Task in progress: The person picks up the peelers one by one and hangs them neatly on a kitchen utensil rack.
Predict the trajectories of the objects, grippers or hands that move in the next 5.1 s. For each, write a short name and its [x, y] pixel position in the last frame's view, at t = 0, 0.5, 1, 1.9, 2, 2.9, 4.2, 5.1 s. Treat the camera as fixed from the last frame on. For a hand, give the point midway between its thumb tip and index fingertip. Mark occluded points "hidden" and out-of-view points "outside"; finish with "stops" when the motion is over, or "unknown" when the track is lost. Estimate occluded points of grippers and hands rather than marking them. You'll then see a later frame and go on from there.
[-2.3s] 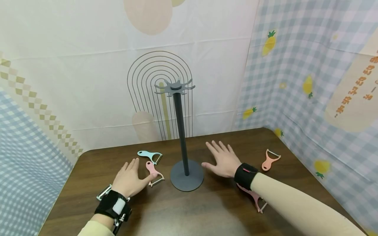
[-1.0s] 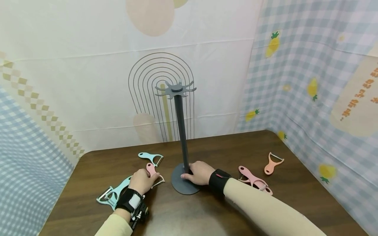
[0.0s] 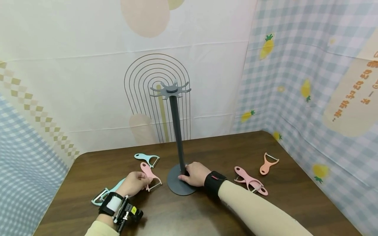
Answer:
pink peeler: [149, 175] [153, 151] [163, 115] [161, 98] [161, 98] [164, 98] [171, 139] [171, 139]
left hand: [151, 181] [156, 158] [167, 125] [164, 108] [164, 108] [165, 105] [158, 111] [177, 149]

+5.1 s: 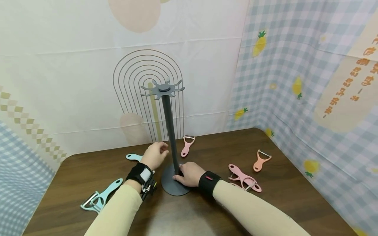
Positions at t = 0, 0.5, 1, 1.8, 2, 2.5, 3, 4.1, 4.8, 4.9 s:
pink peeler: [187, 146] [188, 147] [181, 150] [171, 154] [171, 155] [169, 158] [163, 131] [153, 94] [158, 101] [157, 102]
left hand: [171, 149] [186, 148] unknown

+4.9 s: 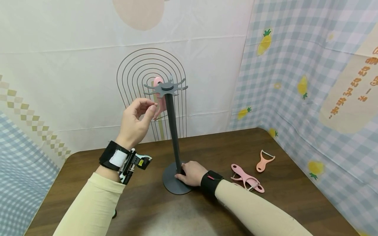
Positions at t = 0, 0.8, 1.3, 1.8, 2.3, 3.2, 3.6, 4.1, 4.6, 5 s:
light blue peeler: [141, 157] [141, 157] [142, 158] [143, 160] [142, 161] [132, 139] [131, 109] [139, 98] [143, 96] [146, 98]
left hand: [156, 107] [141, 152] [139, 157] [142, 158] [142, 160] [135, 144] [135, 117] [143, 110] [147, 109] [148, 111]

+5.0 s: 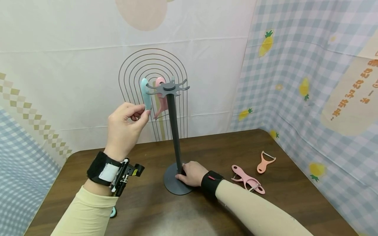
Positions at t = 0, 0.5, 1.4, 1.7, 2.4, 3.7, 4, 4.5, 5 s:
light blue peeler: [147, 98] [150, 101] [154, 105] stops
light blue peeler: [92, 196] [92, 196] [92, 196] [92, 196] [92, 196] [116, 183] [117, 183] [117, 181] [122, 169]
left hand: [149, 110] [152, 113] [151, 117] [144, 126] [121, 179] [116, 189] [117, 186] [113, 181] [125, 169]

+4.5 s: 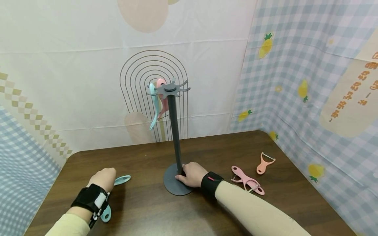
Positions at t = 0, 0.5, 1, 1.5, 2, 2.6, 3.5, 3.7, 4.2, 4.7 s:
light blue peeler: [117, 182] [122, 169] [136, 142] [139, 127] [144, 115] [148, 115] [153, 114] stops
left hand: [113, 182] [125, 169] [137, 141] [142, 126] [146, 115] [150, 113] [155, 112] [157, 113] [157, 114] [137, 146]

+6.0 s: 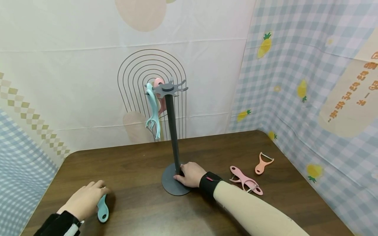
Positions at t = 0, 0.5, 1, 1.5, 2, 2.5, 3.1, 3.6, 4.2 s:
teal blue peeler: [102, 206] [102, 209] [104, 209] [107, 208] [122, 176] [127, 131] [145, 117] [150, 118] [154, 120]
left hand: [106, 199] [105, 202] [102, 210] [105, 211] [127, 177] [132, 130] [149, 116] [152, 119] [157, 119]

